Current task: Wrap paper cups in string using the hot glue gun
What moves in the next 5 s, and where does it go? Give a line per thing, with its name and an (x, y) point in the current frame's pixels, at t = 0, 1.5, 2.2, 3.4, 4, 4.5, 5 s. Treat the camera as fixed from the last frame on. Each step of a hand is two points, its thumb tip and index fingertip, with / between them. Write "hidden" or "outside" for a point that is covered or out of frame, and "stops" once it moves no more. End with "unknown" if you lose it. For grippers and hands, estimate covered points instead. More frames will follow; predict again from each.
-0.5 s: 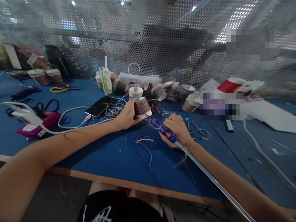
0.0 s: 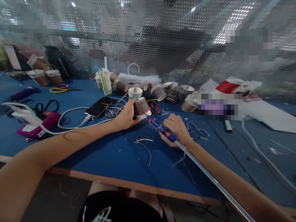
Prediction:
string-wrapped paper cup: (142, 108) (141, 108) (144, 110) (147, 114) (147, 114) (148, 116) (149, 117)
blue hot glue gun: (163, 129) (171, 120) stops
length of string: (155, 128) (155, 128) (157, 128) (159, 128) (160, 122) stops
left hand: (139, 119)/(138, 100) (136, 116)/(139, 98) (140, 120)/(142, 100) (143, 126)/(146, 103) (144, 126)/(146, 103) (143, 131)/(151, 104) (142, 125)/(152, 105)
right hand: (159, 131)/(166, 132) (172, 127)/(176, 112) (157, 125)/(156, 125) (159, 128)/(173, 133) (163, 116)/(167, 127) (161, 121)/(159, 128) (159, 117)/(158, 124)

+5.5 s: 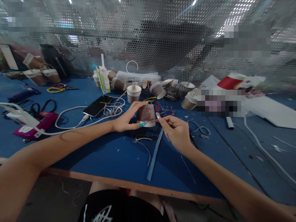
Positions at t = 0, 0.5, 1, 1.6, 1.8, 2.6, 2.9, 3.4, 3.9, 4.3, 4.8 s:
string-wrapped paper cup: (147, 115) (146, 115) (146, 115) (147, 115) (146, 115) (146, 115) (144, 116) (137, 105) (142, 112) (138, 100) (139, 103)
blue hot glue gun: (168, 118) (168, 118) (168, 118) (168, 118) (168, 118) (168, 118) (168, 118) (168, 118) (172, 120) (174, 114) (165, 118)
length of string: (157, 120) (157, 120) (157, 120) (156, 120) (156, 120) (156, 120) (155, 129) (157, 119) (147, 133) (155, 115) (151, 123)
left hand: (142, 127)/(150, 103) (143, 126)/(150, 103) (142, 124)/(150, 103) (142, 124)/(150, 103) (143, 125)/(150, 104) (139, 121)/(149, 104) (144, 130)/(145, 104) (139, 125)/(126, 95) (141, 131)/(131, 99) (142, 114)/(128, 91) (140, 113)/(131, 92)
right hand: (157, 116)/(159, 124) (156, 117)/(159, 126) (156, 118)/(159, 126) (156, 118)/(160, 126) (157, 118)/(160, 125) (155, 118)/(159, 124) (166, 123)/(158, 132) (186, 108)/(187, 107) (173, 127)/(175, 119) (168, 117)/(171, 114) (159, 129)/(165, 117)

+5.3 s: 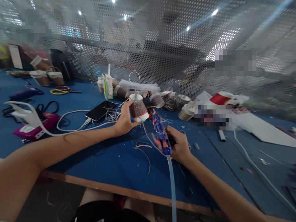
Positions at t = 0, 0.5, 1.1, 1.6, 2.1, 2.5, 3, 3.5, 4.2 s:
blue hot glue gun: (161, 133) (159, 138) (160, 137) (159, 137) (163, 135) (166, 134) (168, 132) (168, 128) (167, 130)
length of string: (147, 134) (147, 134) (147, 133) (148, 132) (150, 130) (151, 128) (152, 126) (152, 129) (147, 136)
right hand: (154, 140)/(163, 140) (156, 142)/(157, 139) (155, 140)/(163, 141) (156, 139)/(165, 142) (158, 136)/(168, 142) (158, 135)/(171, 142) (160, 134)/(172, 141) (163, 129)/(172, 133) (165, 134)/(160, 126)

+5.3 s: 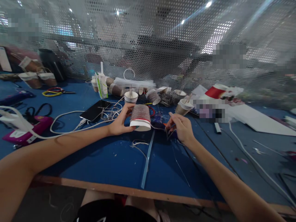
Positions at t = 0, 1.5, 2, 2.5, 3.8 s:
string-wrapped paper cup: (141, 118) (140, 117) (142, 116) (142, 116) (146, 127)
length of string: (158, 128) (149, 133) (153, 130) (154, 132) (142, 143)
left hand: (138, 128)/(137, 107) (139, 127)/(140, 107) (139, 127)/(136, 106) (140, 128)/(136, 107) (141, 140)/(146, 112)
right hand: (167, 113)/(171, 124) (154, 133)/(154, 139) (172, 115)/(170, 127) (177, 118)/(173, 131) (150, 137)/(156, 125)

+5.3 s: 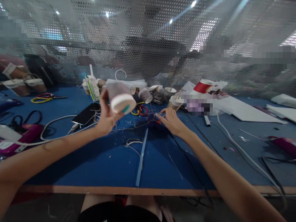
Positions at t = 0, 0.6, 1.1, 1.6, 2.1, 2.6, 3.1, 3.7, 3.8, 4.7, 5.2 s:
string-wrapped paper cup: hidden (132, 114) (128, 112) (128, 112) (128, 112) (127, 111) (126, 111) (127, 111) (127, 110) (130, 113) (131, 115)
blue hot glue gun: (155, 121) (154, 121) (156, 126) (148, 132) (148, 132) (152, 129) (156, 127) (156, 121) (159, 122) (157, 124) (157, 124)
length of string: hidden (128, 136) (134, 130) (133, 134) (133, 134) (134, 133) (135, 132) (136, 129) (137, 125) (136, 130) (147, 121)
right hand: (156, 115)/(160, 115) (159, 125)/(157, 120) (153, 131)/(153, 130) (147, 133)/(153, 135) (148, 133)/(153, 134) (150, 132)/(156, 134) (152, 130)/(159, 131) (155, 125)/(159, 122) (157, 125)/(161, 120) (143, 131)/(137, 126) (161, 112)/(161, 110)

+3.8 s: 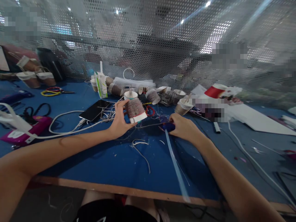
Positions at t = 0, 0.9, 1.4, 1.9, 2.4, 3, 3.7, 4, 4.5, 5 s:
string-wrapped paper cup: (136, 110) (140, 113) (140, 116) (140, 115) (139, 116) (139, 115) (141, 116) stops
length of string: (146, 126) (146, 132) (158, 124) (159, 121) (149, 130) (152, 128) (152, 130) (152, 130) (150, 132) (150, 133)
left hand: (138, 122)/(129, 101) (144, 125)/(134, 101) (139, 127)/(137, 105) (138, 126)/(135, 104) (137, 127)/(137, 105) (135, 126)/(137, 105) (140, 126)/(138, 106) (141, 127)/(136, 105) (140, 128)/(135, 105) (142, 130)/(136, 107)
right hand: (165, 128)/(169, 122) (154, 133)/(147, 127) (173, 115)/(173, 113) (173, 115)/(175, 114) (158, 134)/(152, 134) (171, 120)/(164, 129) (163, 125)/(159, 134) (170, 119)/(166, 130) (179, 116)/(173, 126) (175, 117)/(170, 131)

